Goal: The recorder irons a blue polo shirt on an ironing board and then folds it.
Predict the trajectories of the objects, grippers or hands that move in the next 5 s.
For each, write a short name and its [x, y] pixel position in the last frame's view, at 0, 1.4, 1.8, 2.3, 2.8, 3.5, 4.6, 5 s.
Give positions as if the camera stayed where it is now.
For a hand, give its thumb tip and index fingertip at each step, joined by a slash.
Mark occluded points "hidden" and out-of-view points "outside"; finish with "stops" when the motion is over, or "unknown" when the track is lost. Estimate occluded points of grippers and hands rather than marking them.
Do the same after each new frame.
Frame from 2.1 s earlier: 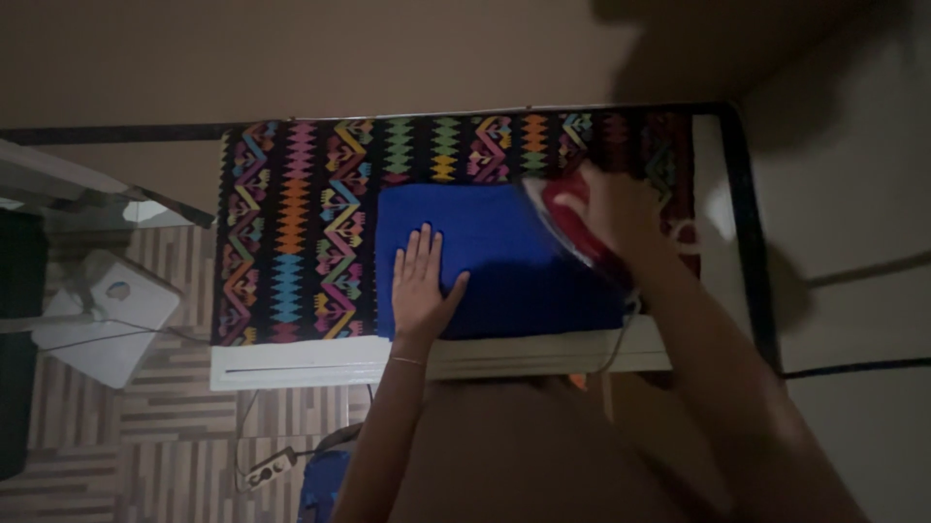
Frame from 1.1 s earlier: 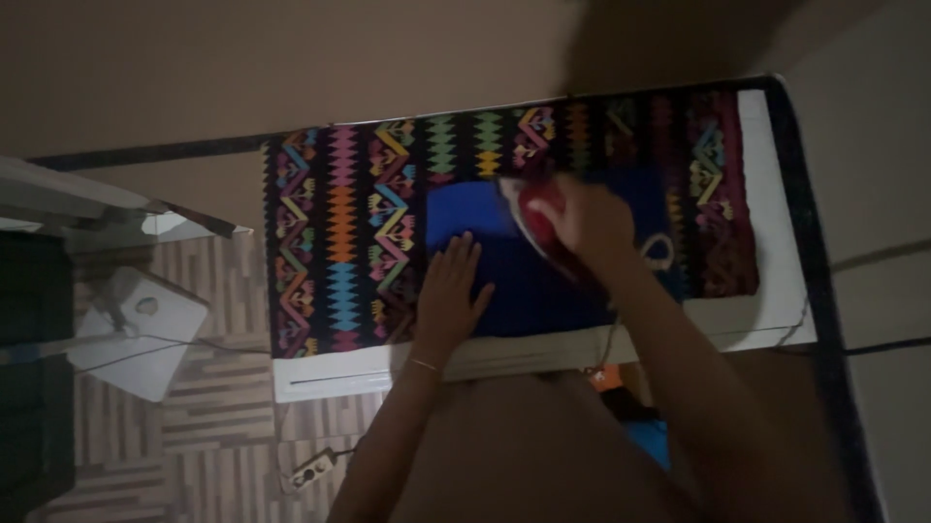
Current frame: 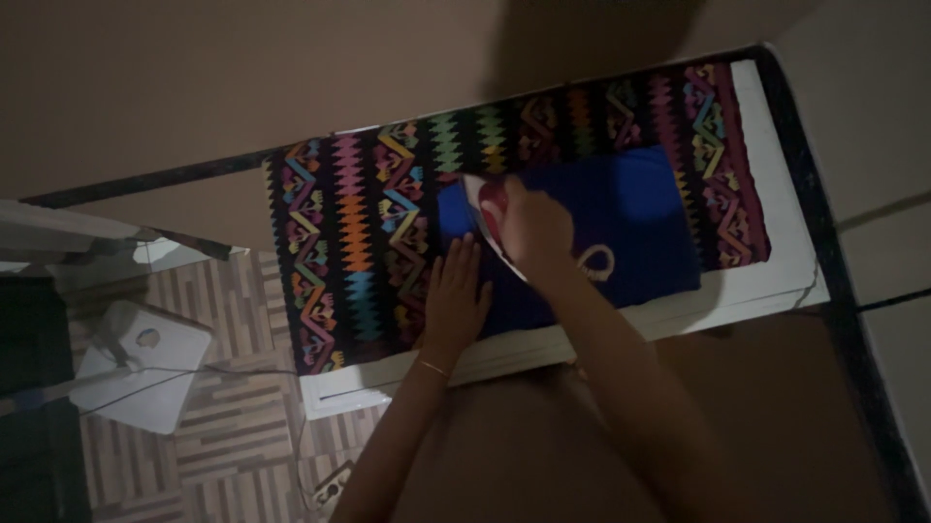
red clothes iron: [503, 230] [651, 200] [662, 245] [644, 243] [625, 243] [535, 257] [698, 216] [678, 222]
left hand: [487, 283]/[475, 242] [586, 271]/[568, 232] [586, 269]/[569, 229] [582, 269]/[563, 231] [557, 270]/[546, 230] [507, 276]/[495, 238] [521, 274]/[506, 240] [524, 270]/[510, 235]
right hand: [489, 204]/[511, 193] [635, 160]/[648, 145] [644, 223]/[645, 200] [629, 214]/[645, 203] [609, 214]/[626, 205] [517, 230]/[544, 223] [680, 184]/[717, 170] [667, 217]/[661, 192]

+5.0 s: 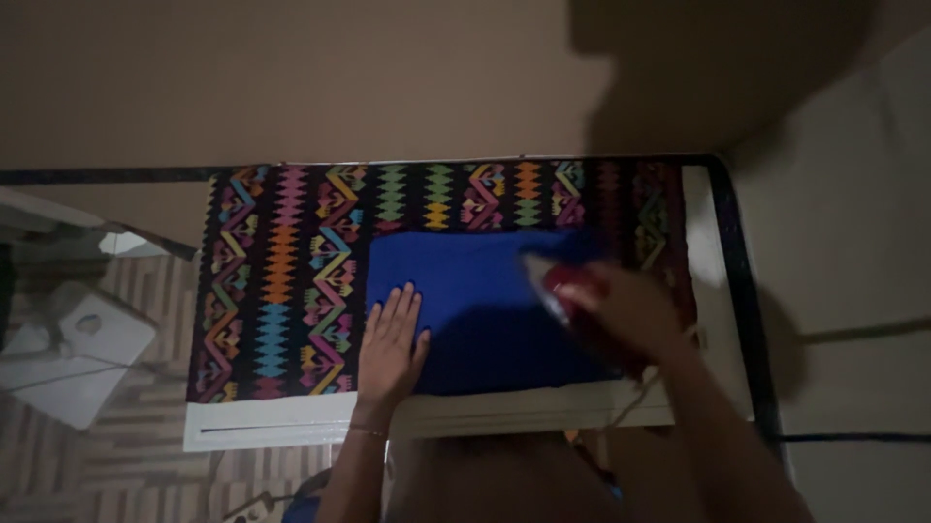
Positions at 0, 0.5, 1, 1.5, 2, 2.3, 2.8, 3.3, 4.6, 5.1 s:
red clothes iron: [585, 309] [515, 293] [499, 304] [486, 306] [469, 282] [487, 291] [581, 294] [558, 308] [485, 308] [484, 292]
left hand: [425, 330]/[416, 294] [424, 337]/[415, 301] [416, 332]/[410, 301] [395, 258]/[382, 249] [400, 271]/[397, 245] [432, 289]/[429, 254] [440, 290]/[433, 259] [432, 313]/[419, 281] [424, 317]/[413, 286] [403, 324]/[396, 288]
right hand: [574, 303]/[576, 276] [490, 263]/[519, 253] [476, 304]/[480, 279] [461, 307]/[478, 280] [454, 264]/[490, 253] [474, 280]/[510, 270] [570, 254]/[603, 254] [536, 306]/[555, 282] [467, 313]/[475, 283] [460, 292]/[484, 273]

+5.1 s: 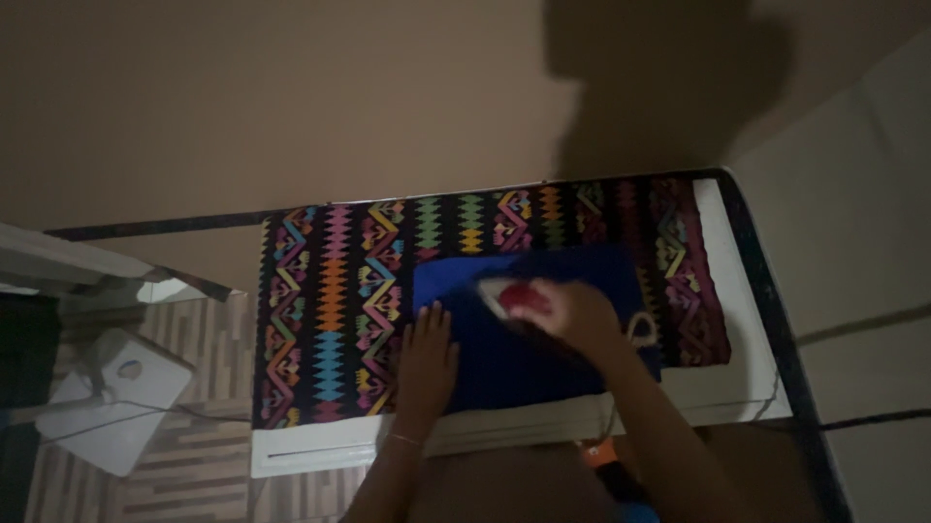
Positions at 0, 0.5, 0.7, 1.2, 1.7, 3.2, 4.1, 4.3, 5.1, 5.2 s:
red clothes iron: [538, 309] [501, 317] [486, 313] [508, 335] [635, 320] [713, 304] stops
blue polo shirt: [531, 325] [531, 325] [531, 325] [531, 325] [531, 325] [537, 290] [520, 308] stops
left hand: [454, 346]/[445, 312] [441, 345]/[423, 310] [441, 346]/[422, 312] [435, 340]/[421, 309] [443, 344]/[429, 310] [443, 288]/[433, 272] [454, 313]/[423, 300] [454, 302]/[440, 300] [424, 298]/[401, 287] [448, 277]/[431, 263]
right hand: [514, 312]/[532, 293] [481, 300]/[511, 286] [464, 301]/[490, 278] [487, 343]/[486, 314] [616, 299]/[649, 286] [655, 279]/[664, 252] [620, 337]/[621, 309] [614, 325]/[621, 303] [598, 301]/[616, 266] [590, 278]/[610, 245]

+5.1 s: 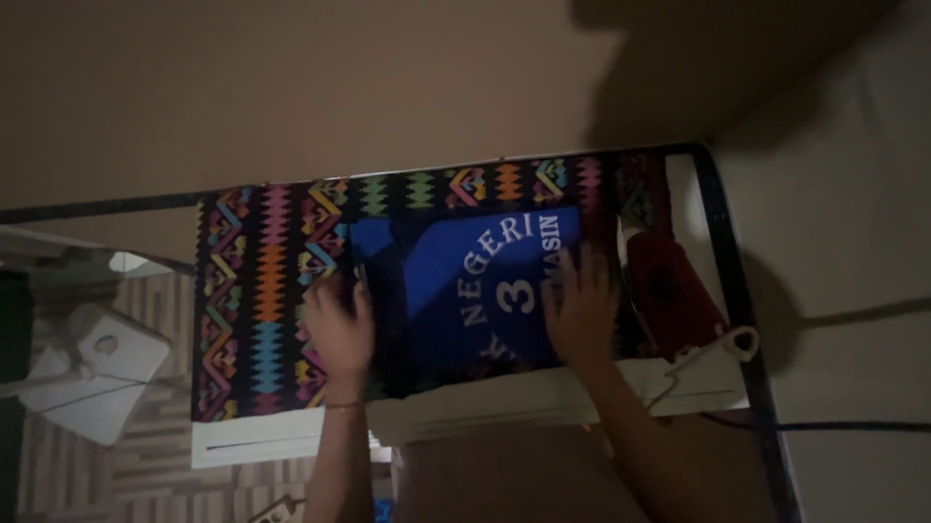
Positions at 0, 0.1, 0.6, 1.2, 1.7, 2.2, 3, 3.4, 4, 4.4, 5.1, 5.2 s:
red clothes iron: [669, 289] [669, 289] [669, 289] [567, 311] [515, 280] [459, 264] [406, 288] [412, 297] [480, 271] [537, 307] [566, 282] [561, 307]
left hand: [358, 285]/[333, 274] [380, 264]/[362, 249] [440, 290]/[433, 248] [475, 295]/[464, 259] [422, 288]/[407, 257] [412, 292]/[398, 260] [390, 304]/[375, 270] [387, 301]/[371, 268] [392, 303]/[378, 270] stops
right hand: [546, 289]/[566, 253] [536, 266]/[557, 230] [587, 269]/[610, 240] [565, 288]/[590, 284] [505, 266]/[531, 266] [437, 243]/[473, 240] [384, 276]/[421, 281] [395, 292]/[431, 291] [472, 246]/[506, 241] [529, 289]/[563, 293] [557, 249]/[584, 264] [550, 280]/[576, 294]

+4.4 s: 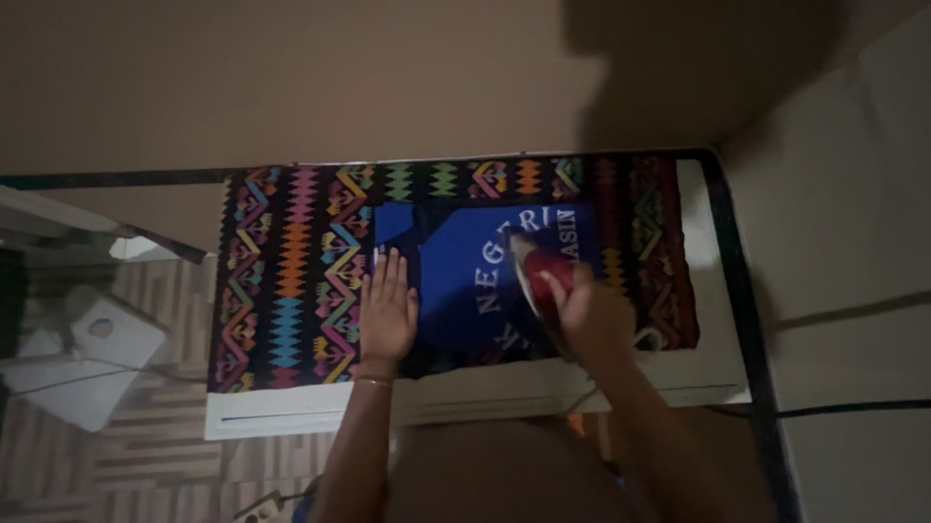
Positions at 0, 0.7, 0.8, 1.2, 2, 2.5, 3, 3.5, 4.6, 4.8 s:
red clothes iron: [553, 295] [580, 272] [575, 296] [534, 293] [466, 324] [426, 257] [447, 307] [438, 265] [564, 248] [561, 272]
right hand: [546, 277]/[578, 282] [574, 240]/[597, 256] [566, 269]/[589, 284] [529, 268]/[557, 284] [451, 313]/[479, 293] [416, 238]/[447, 250] [428, 305]/[461, 298] [429, 256]/[462, 261] [554, 214]/[582, 228] [548, 240]/[574, 253]

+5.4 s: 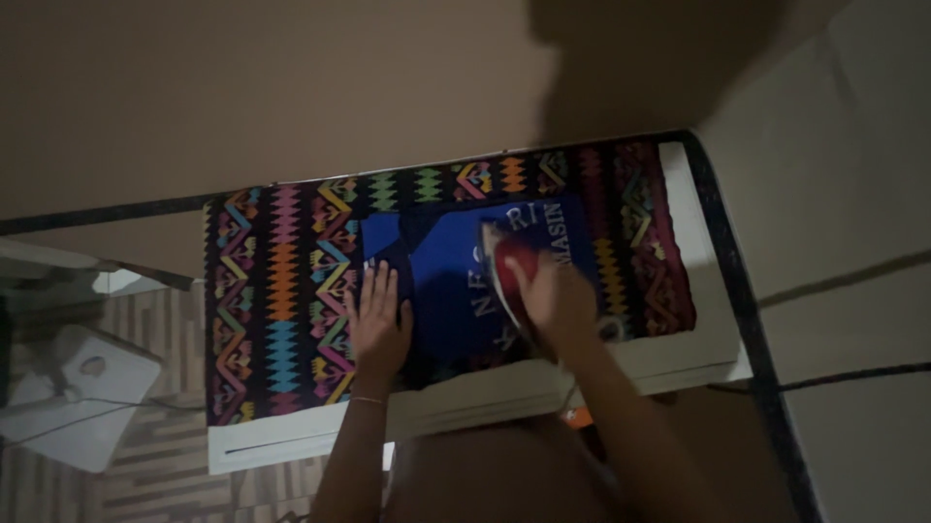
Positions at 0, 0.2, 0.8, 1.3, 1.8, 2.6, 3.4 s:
red clothes iron: [519, 288] [507, 258] [474, 338] [458, 263] [644, 262] [677, 266] [677, 266]
blue polo shirt: [480, 288] [480, 288] [480, 288] [480, 288] [480, 288] [480, 288] [422, 281]
left hand: [406, 302]/[391, 269] [404, 301]/[390, 268] [395, 298]/[380, 263] [406, 297]/[391, 264] [418, 289]/[404, 257] [536, 274]/[518, 243] [395, 278]/[414, 264]
right hand: [509, 262]/[539, 277] [497, 229]/[531, 242] [460, 324]/[488, 333] [452, 251]/[477, 257] [640, 222]/[672, 245] [578, 262]/[591, 249] [420, 259]/[432, 221]

